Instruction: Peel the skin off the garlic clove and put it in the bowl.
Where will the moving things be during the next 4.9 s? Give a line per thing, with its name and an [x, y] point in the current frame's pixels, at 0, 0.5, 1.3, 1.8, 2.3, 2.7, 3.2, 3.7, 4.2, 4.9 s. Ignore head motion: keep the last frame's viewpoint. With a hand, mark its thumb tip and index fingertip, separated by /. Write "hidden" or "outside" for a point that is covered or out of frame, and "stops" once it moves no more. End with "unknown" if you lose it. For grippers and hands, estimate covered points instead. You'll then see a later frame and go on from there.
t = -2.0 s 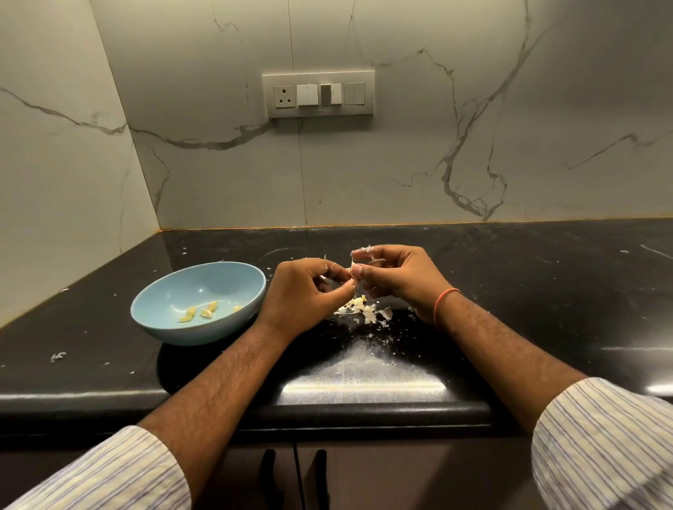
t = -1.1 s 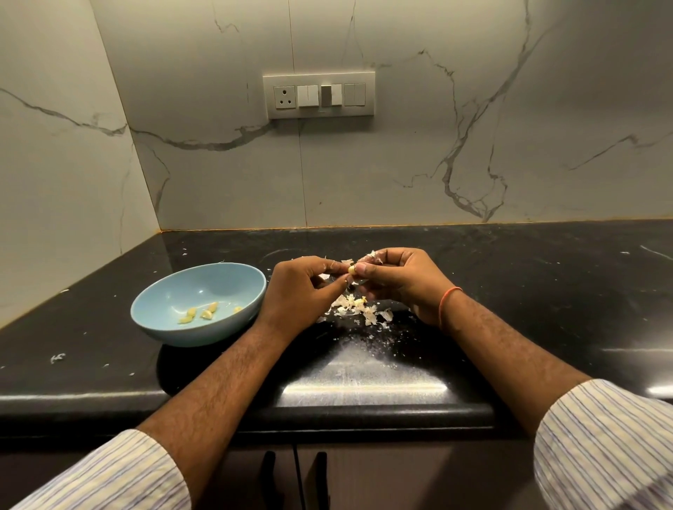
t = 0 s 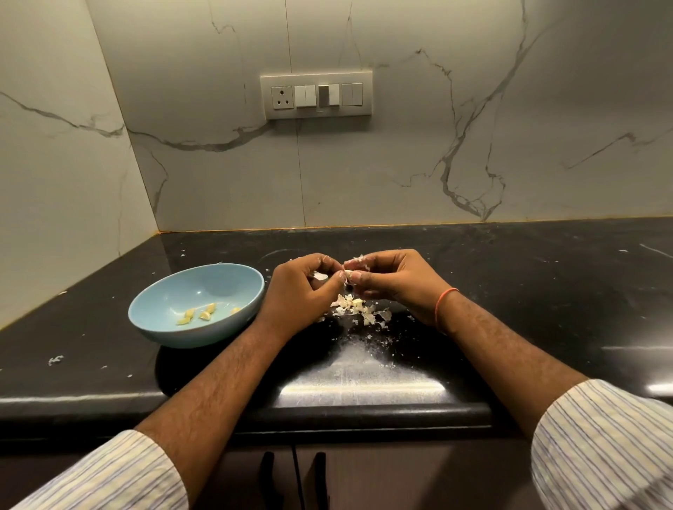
right hand: [355, 279]/[350, 266] [354, 273]/[353, 275] [352, 279]/[350, 278] [349, 267]/[348, 263] [348, 274]/[350, 257] [355, 276]/[361, 267] stops

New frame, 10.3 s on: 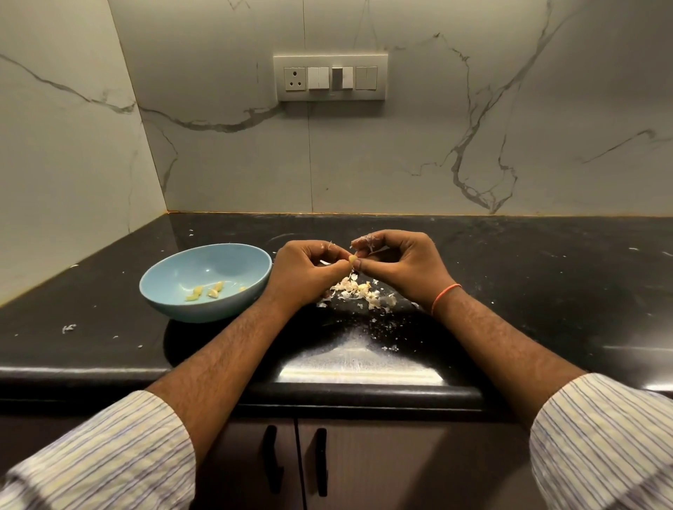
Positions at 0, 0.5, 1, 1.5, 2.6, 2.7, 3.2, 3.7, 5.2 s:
small pale yellow garlic clove: [352, 259] [355, 256] [358, 257] [356, 250] [358, 249] [355, 251] [357, 249] [357, 246] [352, 253]
left hand: [350, 262]/[351, 259] [349, 256]/[348, 256] [348, 257]/[349, 258] [345, 259]/[349, 263] [346, 254]/[351, 261] [343, 252]/[349, 259] [343, 253]/[349, 257] [346, 250]/[344, 241] [346, 251]/[345, 258]

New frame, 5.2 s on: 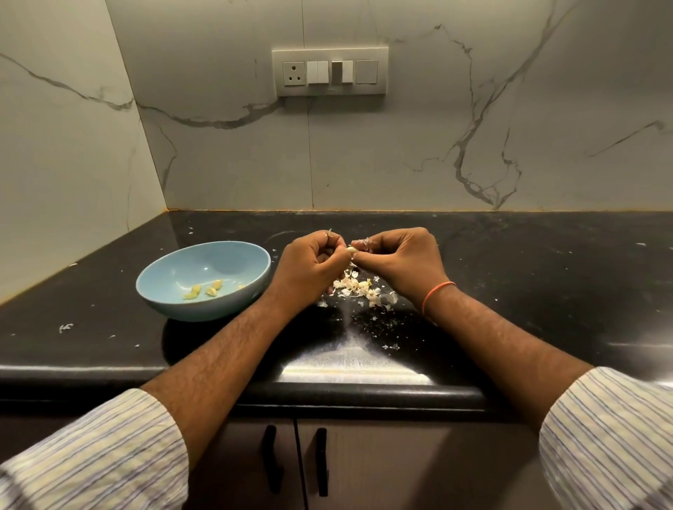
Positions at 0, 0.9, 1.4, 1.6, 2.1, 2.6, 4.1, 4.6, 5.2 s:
small pale yellow garlic clove: [351, 250] [358, 242] [344, 229] [293, 224] [192, 291] stops
left hand: [345, 248]/[345, 255] [343, 261]/[339, 252] [339, 232]/[343, 220] [285, 219]/[291, 211] [217, 250]/[222, 244] [354, 284]/[344, 257] [338, 277]/[343, 249] [348, 277]/[354, 269] [350, 269]/[351, 262]
right hand: [350, 254]/[356, 247] [367, 248]/[364, 240] [352, 238]/[352, 228] [302, 229]/[305, 223] [285, 244]/[271, 243] [405, 272]/[407, 266] [381, 280]/[375, 270] [354, 283]/[361, 279] [361, 261]/[363, 268]

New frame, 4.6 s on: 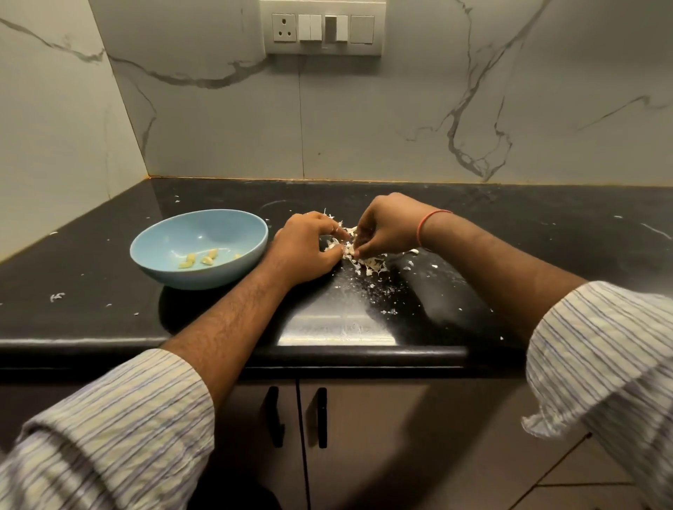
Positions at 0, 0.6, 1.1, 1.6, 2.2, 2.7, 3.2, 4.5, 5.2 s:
garlic clove with papery skin: [350, 244] [354, 233] [349, 225] [355, 229] [363, 224] [352, 228] stops
right hand: [352, 252]/[357, 248] [359, 231]/[360, 237] [356, 229]/[355, 222] [401, 230]/[405, 226] [368, 225]/[369, 219] [357, 232]/[358, 227] [364, 232]/[362, 236] stops

